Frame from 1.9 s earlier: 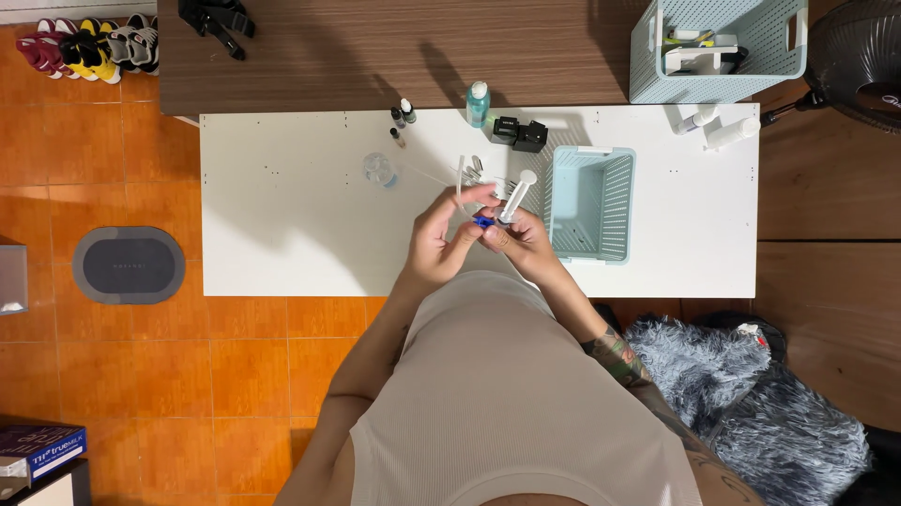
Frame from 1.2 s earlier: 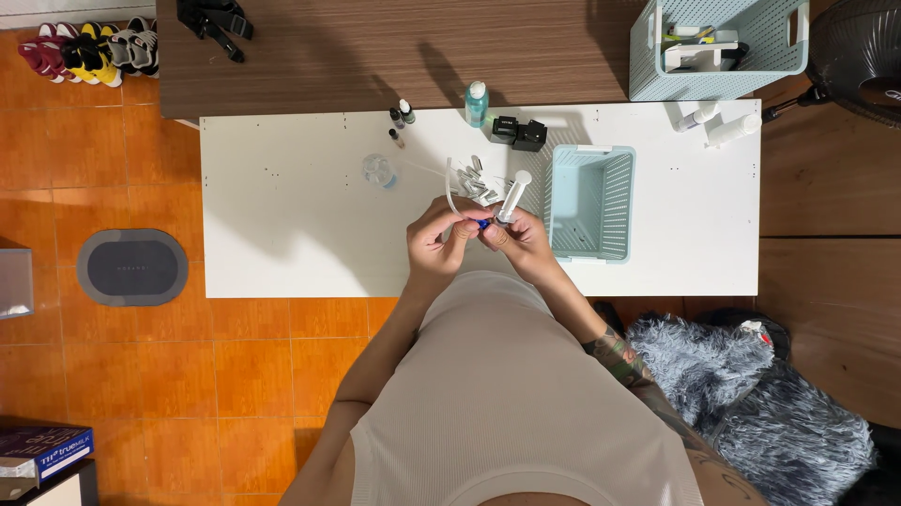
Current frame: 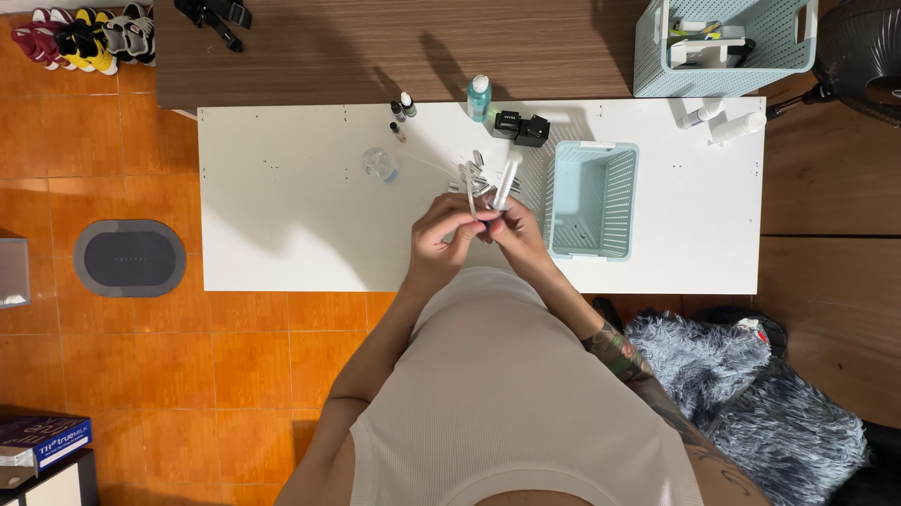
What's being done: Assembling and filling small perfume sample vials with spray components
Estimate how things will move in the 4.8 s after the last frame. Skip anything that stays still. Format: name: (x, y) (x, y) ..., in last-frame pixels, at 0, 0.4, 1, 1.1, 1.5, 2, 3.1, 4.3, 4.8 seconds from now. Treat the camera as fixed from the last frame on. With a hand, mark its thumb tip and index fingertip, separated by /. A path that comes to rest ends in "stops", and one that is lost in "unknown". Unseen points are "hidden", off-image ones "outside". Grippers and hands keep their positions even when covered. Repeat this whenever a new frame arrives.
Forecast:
clear plastic syringe: (505, 184) (541, 175) (557, 198) (558, 198) (564, 210) (556, 230) (543, 188) (599, 205) (597, 205)
thin clear tube with blue connector: (480, 222) (430, 215) (410, 247) (410, 245) (411, 250) stops
small clear glass vial: hidden hidden hidden hidden hidden (439, 231) (439, 202) (500, 201) (506, 207)
left hand: (484, 219)/(492, 214) (432, 212)/(444, 202) (413, 246)/(415, 239) (412, 245)/(412, 235) (421, 246)/(420, 234) (447, 232)/(427, 229) (448, 201)/(437, 195) (513, 210)/(495, 194) (519, 216)/(504, 202)
right hand: (495, 219)/(478, 212) (536, 186)/(517, 183) (554, 200)/(558, 173) (560, 205)/(559, 176) (583, 227)/(565, 196) (562, 253)/(560, 214) (608, 216)/(536, 169) (736, 224)/(587, 194) (723, 215)/(582, 191)

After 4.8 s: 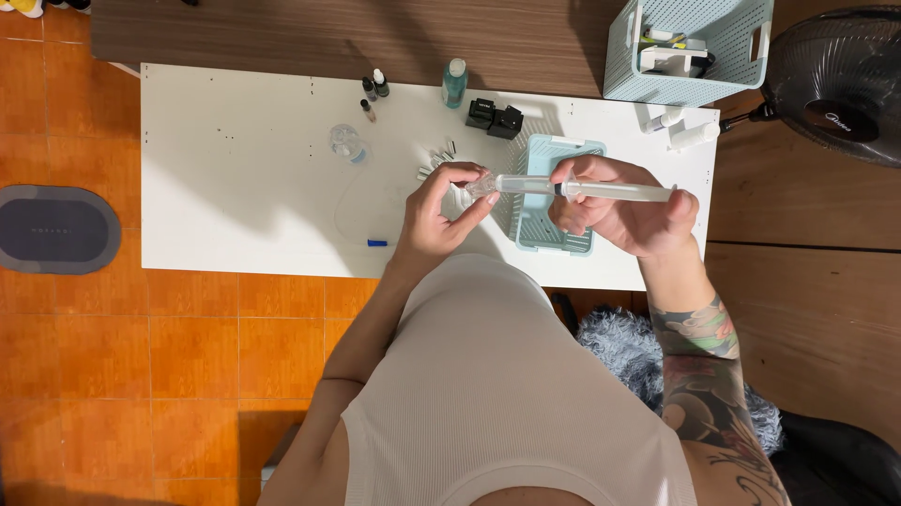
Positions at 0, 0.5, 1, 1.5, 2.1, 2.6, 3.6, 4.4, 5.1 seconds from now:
clear plastic syringe: (572, 188) (567, 170) (565, 165) (563, 162) (562, 161) (556, 158) (550, 159) (550, 162) (365, 126)
small clear glass vial: (480, 186) (476, 184) (477, 182) (477, 178) (479, 176) (477, 176) (477, 177) (464, 183) (426, 230)
left hand: (493, 196)/(478, 180) (493, 194)/(475, 179) (493, 192)/(474, 177) (493, 190)/(474, 174) (492, 188)/(474, 175) (490, 188)/(472, 173) (490, 189)/(473, 173) (472, 192)/(457, 179) (433, 242)/(423, 224)
right hand: (692, 202)/(556, 174) (692, 165)/(559, 152) (685, 154)/(556, 149) (671, 151)/(549, 151) (654, 148)/(546, 152) (648, 143)/(546, 148) (628, 146)/(543, 152) (635, 153)/(543, 155) (375, 116)/(353, 118)

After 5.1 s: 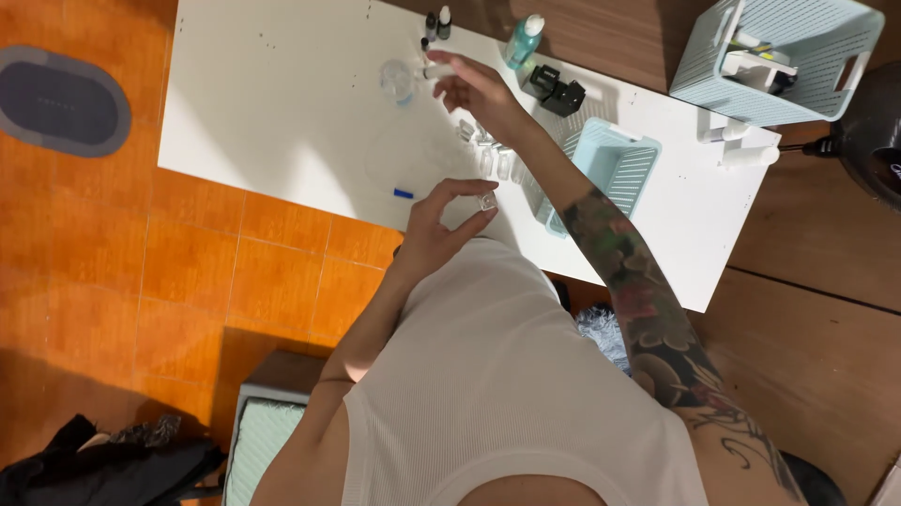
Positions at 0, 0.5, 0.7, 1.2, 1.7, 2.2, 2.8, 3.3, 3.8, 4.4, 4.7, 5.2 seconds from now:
clear plastic syringe: (439, 70) (398, 60) (398, 60) (391, 60) (392, 55) (401, 56) (511, 152) (537, 186) (533, 195) (529, 205) stops
small clear glass vial: (487, 200) (465, 187) (472, 177) (472, 165) (476, 159) (479, 159) (508, 165) (526, 148) (503, 151) (505, 147) (507, 142) (545, 153)
silver spray pump top: hidden hidden hidden hidden hidden hidden hidden (607, 124) (607, 124) (578, 114) (608, 99) outside
left hand: (492, 213)/(485, 192) (470, 199)/(461, 180) (477, 190)/(468, 169) (480, 176)/(471, 156) (482, 172)/(475, 151) (486, 173)/(477, 151) (512, 175)/(504, 156) (531, 159)/(525, 139) (509, 161)/(498, 145) (511, 159)/(500, 143) (513, 155)/(504, 138) (551, 167)/(538, 147)
right hand: (455, 62)/(427, 58) (406, 44)/(390, 54) (403, 51)/(392, 51) (379, 46)/(377, 52) (382, 52)/(380, 53) (385, 64)/(379, 61) (494, 161)/(492, 148) (515, 215)/(515, 214) (524, 194)/(524, 195) (532, 150)/(534, 141) (522, 142)/(528, 136) (599, 138)/(617, 112)

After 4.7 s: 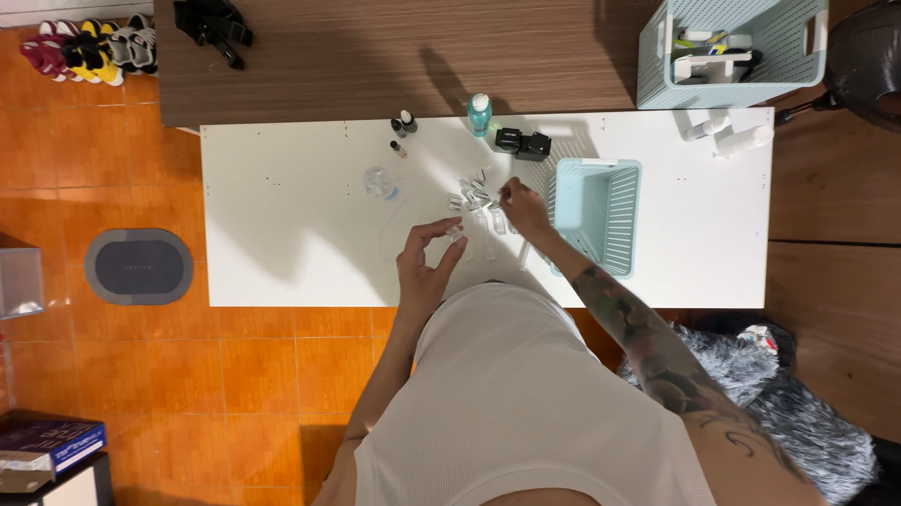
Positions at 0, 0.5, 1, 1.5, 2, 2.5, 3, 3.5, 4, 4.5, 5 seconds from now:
small clear glass vial: (455, 232) (488, 233) (503, 235) (507, 241) (510, 248) (506, 255) (517, 254) (521, 251) (523, 252) (537, 254) (522, 245)
silver spray pump top: (504, 194) (537, 337) (523, 324) outside hidden hidden outside (537, 354) (536, 330) (567, 295) (546, 264)
left hand: (464, 241)/(450, 229) (497, 244)/(480, 230) (516, 245)/(497, 233) (521, 249)/(506, 233) (523, 259)/(511, 237) (529, 264)/(517, 241) (538, 265)/(529, 244) (535, 260)/(529, 244) (537, 260)/(531, 242) (548, 265)/(537, 247) (533, 256)/(522, 238)
right hand: (502, 199)/(506, 191) (533, 206)/(540, 182) (544, 230)/(544, 212) (518, 252)/(512, 240) (514, 271)/(517, 237) (525, 272)/(527, 240) (539, 267)/(523, 257) (530, 259)/(529, 244) (526, 262)/(529, 246) (543, 259)/(537, 234) (527, 249)/(521, 234)

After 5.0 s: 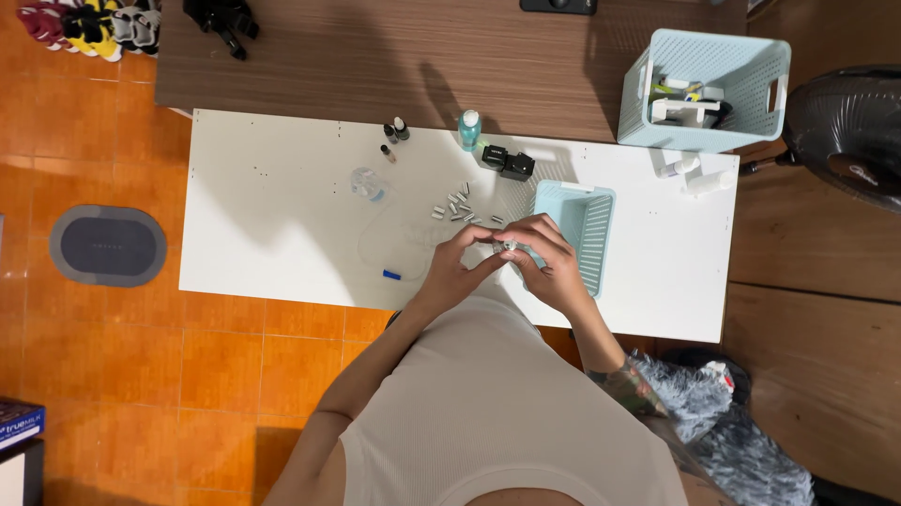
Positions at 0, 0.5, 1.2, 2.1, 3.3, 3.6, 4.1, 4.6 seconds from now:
small clear glass vial: (497, 247) (436, 252) (458, 251) (556, 216) (547, 198) (543, 206) stops
silver spray pump top: (510, 246) (441, 251) (467, 251) (570, 217) (552, 200) stops
left hand: (506, 258)/(498, 240) (443, 265)/(439, 247) (464, 262)/(457, 245) (457, 239)/(457, 219) (446, 233)/(446, 223) (444, 229)/(445, 221) (437, 232)/(437, 219) (420, 265)/(409, 253)
right hand: (501, 250)/(497, 235) (434, 256)/(432, 243) (454, 256)/(450, 245) (554, 219)/(565, 209) (550, 202)/(543, 190) (553, 211)/(557, 198) (522, 273)/(534, 251) (518, 260)/(528, 240)

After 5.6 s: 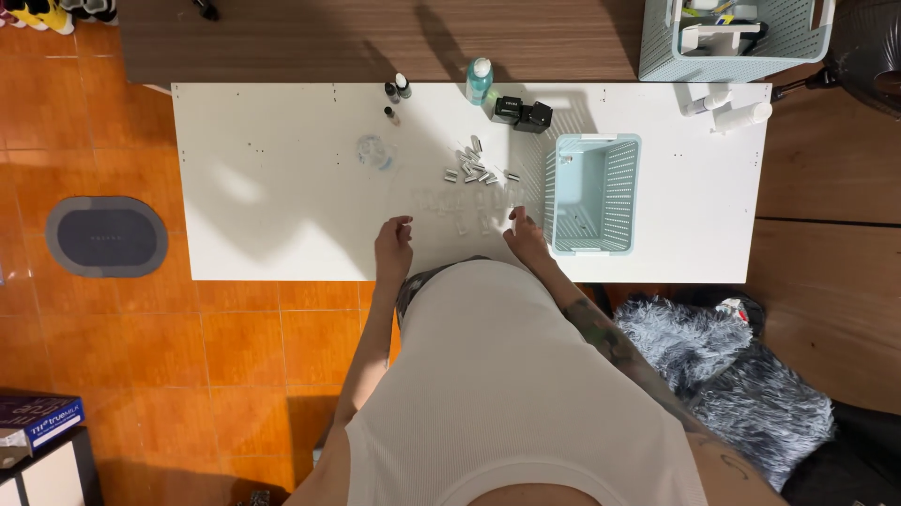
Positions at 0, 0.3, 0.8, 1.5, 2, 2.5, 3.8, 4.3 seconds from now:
clear plastic syringe: (511, 224) (529, 211) (538, 223) (542, 231) (543, 244) (541, 244) (538, 240) (533, 239)
thin clear tube with blue connector: (401, 229) (399, 227) (430, 241) (439, 246) (457, 251) (463, 246) (468, 242) (466, 237)
left hand: (405, 227)/(409, 221) (412, 200)/(420, 199) (467, 219)/(470, 214) (470, 227)/(480, 221) (474, 237)/(482, 232) (478, 236)/(487, 233) (479, 234)/(489, 231) (481, 239)/(485, 221)
right hand: (509, 230)/(513, 220) (530, 216)/(522, 198) (520, 228)/(526, 205) (527, 235)/(530, 216) (529, 245)/(529, 228) (530, 246)/(529, 229) (523, 245)/(519, 227) (515, 243)/(514, 225)

